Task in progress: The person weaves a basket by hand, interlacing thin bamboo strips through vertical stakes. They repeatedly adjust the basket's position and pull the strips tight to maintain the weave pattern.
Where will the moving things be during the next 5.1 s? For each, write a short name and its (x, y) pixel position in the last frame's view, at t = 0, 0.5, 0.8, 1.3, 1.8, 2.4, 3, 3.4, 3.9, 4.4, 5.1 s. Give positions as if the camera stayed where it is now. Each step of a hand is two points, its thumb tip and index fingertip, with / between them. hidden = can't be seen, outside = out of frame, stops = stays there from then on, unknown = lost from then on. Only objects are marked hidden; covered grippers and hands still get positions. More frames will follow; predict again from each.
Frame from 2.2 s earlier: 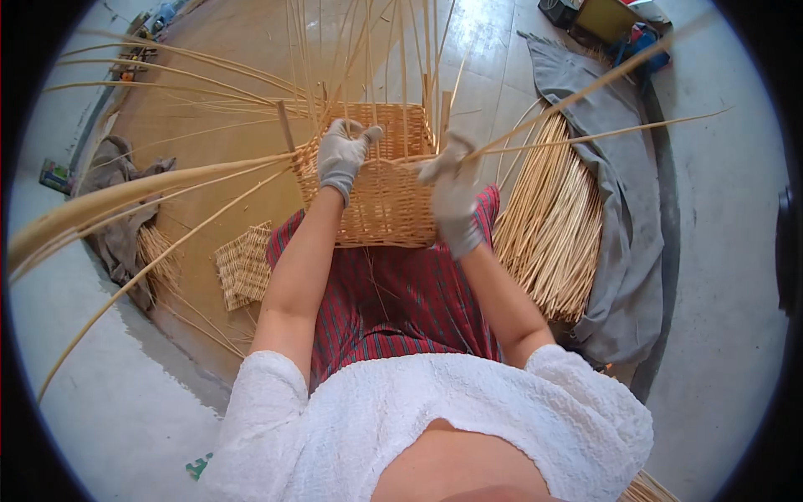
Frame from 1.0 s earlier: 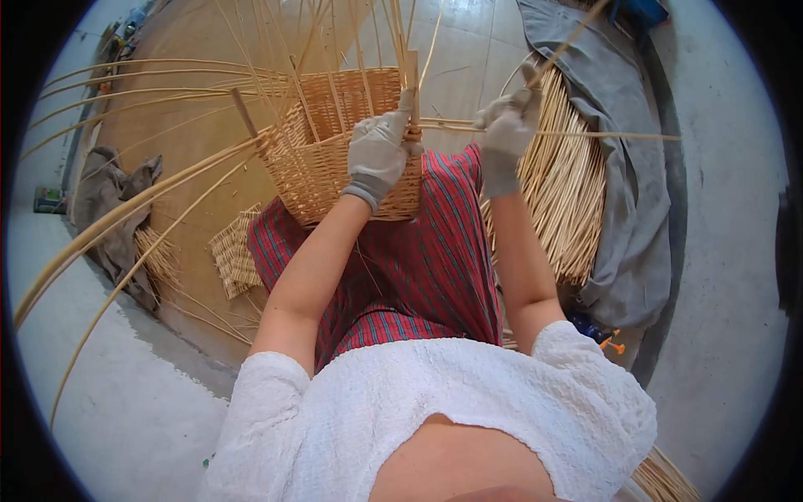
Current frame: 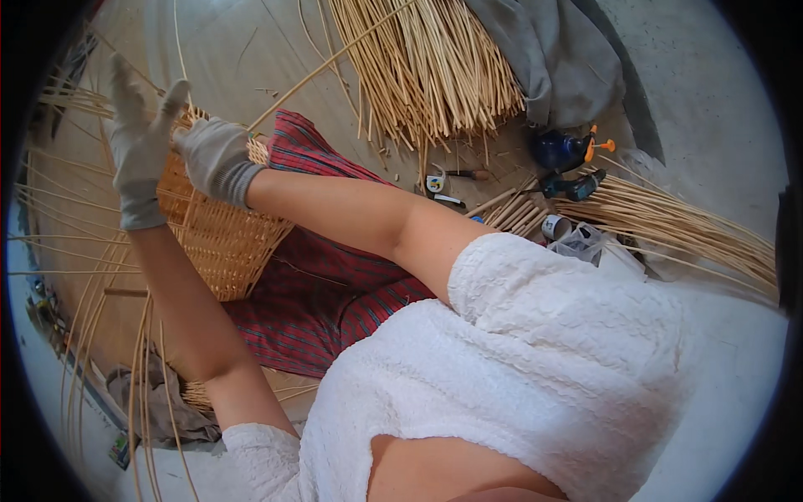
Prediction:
woven wicker basket: (211, 207) (218, 208) (212, 207) (211, 204) (198, 219) (198, 219) (190, 238) (195, 229) (203, 223) (195, 230) (200, 230)
thin bamboo strip: hidden hidden hidden (404, 94) (326, 138) (92, 424) (248, 116) (278, 144) (229, 103) (196, 55) (188, 24)
left hand: (140, 101)/(102, 93) (205, 249)/(180, 245) (205, 252)/(178, 247) (204, 254)/(176, 250) (346, 231)/(353, 209) (248, 329)/(266, 322) (185, 301)/(184, 292) (196, 295)/(189, 295) (186, 295)/(178, 296) (184, 249)/(188, 251) (173, 232)/(185, 243)
right hand: (188, 165)/(188, 154) (246, 171)/(235, 152) (406, 149)/(412, 140) (402, 141)/(411, 137) (373, 306)/(383, 309) (181, 400)/(175, 389) (207, 191)/(208, 183) (227, 212)/(226, 204) (209, 208)/(208, 203) (175, 212)/(172, 205) (187, 223)/(181, 219)

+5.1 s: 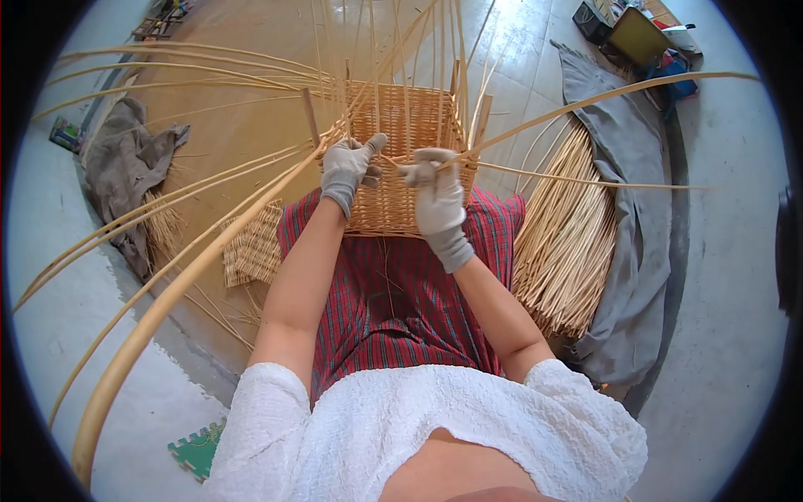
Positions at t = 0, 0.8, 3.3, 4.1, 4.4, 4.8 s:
thin bamboo strip: (571, 107) (571, 142) (567, 157) stops
thin bamboo strip: hidden hidden (508, 236) (572, 373) (599, 301) (475, 326)
left hand: (383, 135)/(368, 149) (418, 142)/(408, 150) (439, 300)/(445, 291) (435, 292)/(452, 291) (354, 212)/(364, 202) (276, 189)/(278, 183)
right hand: (431, 156)/(429, 148) (496, 146)/(499, 128) (470, 276)/(446, 280) (674, 383)/(650, 356) (547, 247)/(514, 240) (358, 271)/(332, 277)

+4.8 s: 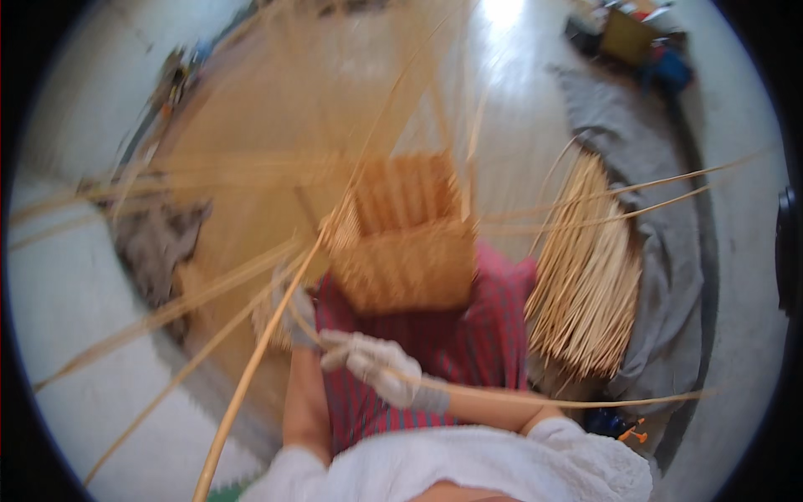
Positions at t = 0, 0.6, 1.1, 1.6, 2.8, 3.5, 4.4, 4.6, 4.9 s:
woven wicker basket: (401, 235) (401, 235) (401, 235) (401, 235) (420, 232) (421, 233) (407, 226) stops
thin bamboo strip: (483, 394) (441, 420) (408, 414) (392, 412) (451, 366) (423, 419) (412, 362) (412, 365) (504, 279)
left hand: (286, 272)/(290, 264) (296, 262)/(311, 250) (303, 248)/(317, 241) (309, 239)/(324, 237) (345, 242)/(342, 241) (336, 242)/(337, 263) (354, 256)/(357, 220) (350, 253)/(360, 234) (351, 261)/(359, 237)
right hand: (355, 358)/(334, 361) (316, 383)/(309, 382) (284, 371)/(276, 366) (283, 370)/(281, 363) (381, 345)/(375, 352) (351, 387)/(355, 379) (351, 310)/(359, 315) (353, 308)/(366, 320) (406, 258)/(417, 267)

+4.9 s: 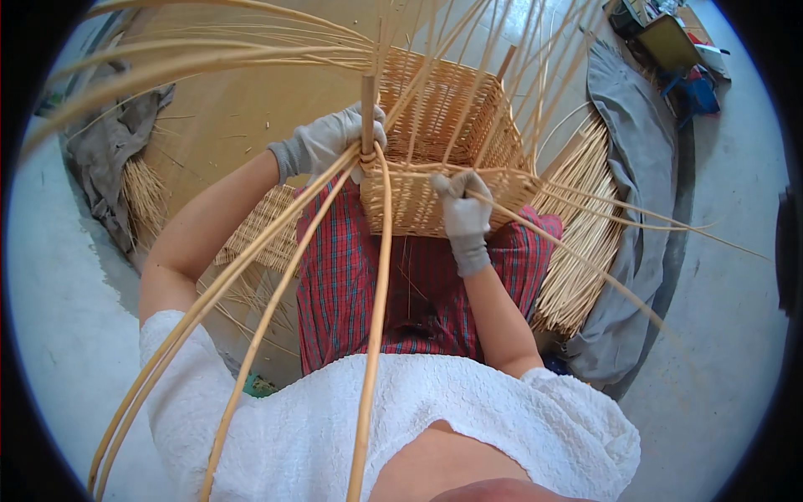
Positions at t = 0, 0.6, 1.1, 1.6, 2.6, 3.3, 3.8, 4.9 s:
woven wicker basket: (442, 151) (449, 159) (438, 154) (443, 158) (452, 166) (444, 169) (455, 164) (435, 170)
thin bamboo strip: (552, 241) (458, 64) (588, 111) (634, 209) (661, 237) (660, 196) stops
thin bamboo strip: hidden hidden hidden hidden hidden hidden (495, 62) (612, 234)
left hand: (364, 176)/(382, 150) (395, 155)/(379, 132) (392, 147)/(366, 113) (410, 167)/(396, 151) (469, 120)/(455, 101) (420, 191)/(419, 158) (347, 186)/(335, 151) (394, 136)/(396, 130)
right hand: (434, 185)/(448, 199) (434, 116)/(434, 80) (478, 154)/(474, 149) (528, 166)/(540, 161) (583, 178)/(589, 181) (528, 149)/(535, 136) (376, 76)/(412, 71) (483, 159)/(477, 159)

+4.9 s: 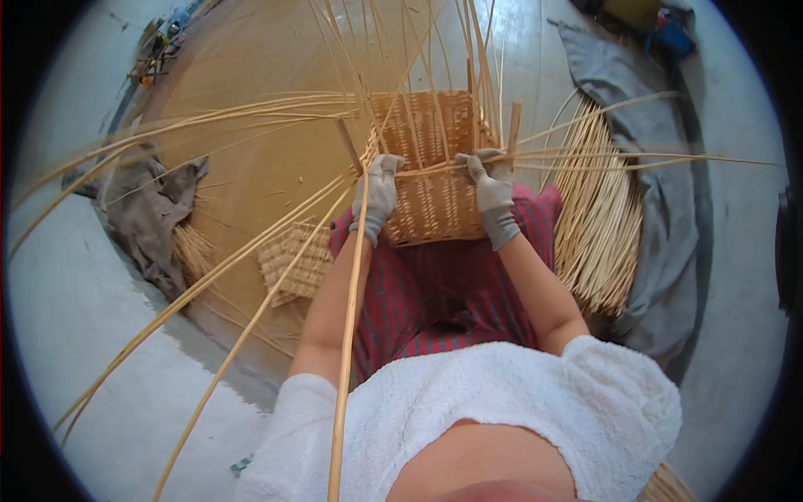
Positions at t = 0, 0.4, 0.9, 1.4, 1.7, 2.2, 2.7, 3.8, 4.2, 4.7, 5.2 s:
thin bamboo strip: (552, 152) (375, 68) (586, 182) (462, 58) (639, 138) (621, 167) (621, 167) hidden hidden hidden hidden
thin bamboo strip: hidden (238, 349) (238, 349) (238, 349) (238, 349) (238, 343) (336, 271) (245, 53) (394, 54) (589, 139) (635, 132)
left hand: (403, 155)/(405, 152) (416, 158)/(415, 171) (424, 149)/(410, 158) (469, 151)/(461, 165) (469, 140)/(465, 146) (347, 198)/(351, 200) (351, 193)/(344, 169) (401, 167)/(376, 157) (394, 162)/(374, 152) (435, 157)/(430, 162) (449, 149)/(435, 152)
right hand: (477, 155)/(473, 157) (418, 102)/(422, 59) (479, 169)/(471, 170) (484, 89)/(487, 60) (558, 148)/(549, 146) (494, 200)/(487, 202) (391, 310)/(403, 298) (410, 116)/(400, 99) (437, 112)/(448, 75) (505, 151)/(511, 140) (533, 149)/(522, 146)

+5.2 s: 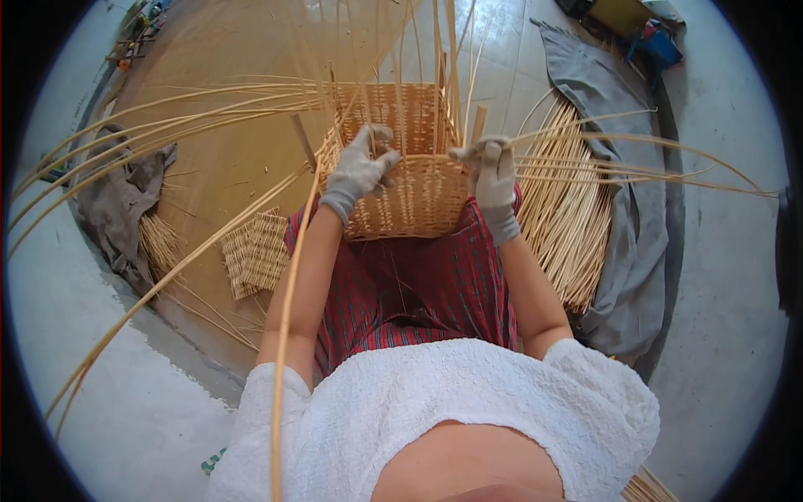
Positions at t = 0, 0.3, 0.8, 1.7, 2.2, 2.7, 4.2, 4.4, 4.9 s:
thin bamboo strip: (602, 136) (608, 165) (527, 118) (256, 177) (517, 17) hidden hidden hidden hidden
thin bamboo strip: hidden hidden hidden hidden hidden (357, 86) (542, 173) (555, 173) (605, 108)
left hand: (406, 144)/(392, 146) (394, 122)/(382, 114) (448, 146)/(441, 142) (408, 147)/(410, 135) (502, 120)/(501, 96) (308, 171)/(309, 167) (368, 164)/(361, 156) (369, 158)/(365, 165) (375, 148)/(370, 153)
right hand: (494, 145)/(482, 142) (513, 143)/(515, 144) (527, 87)/(531, 66) (456, 152)/(465, 128) (459, 130)/(470, 129) (318, 128)/(361, 97) (453, 166)/(437, 170) (436, 159)/(436, 142) (459, 147)/(454, 131)

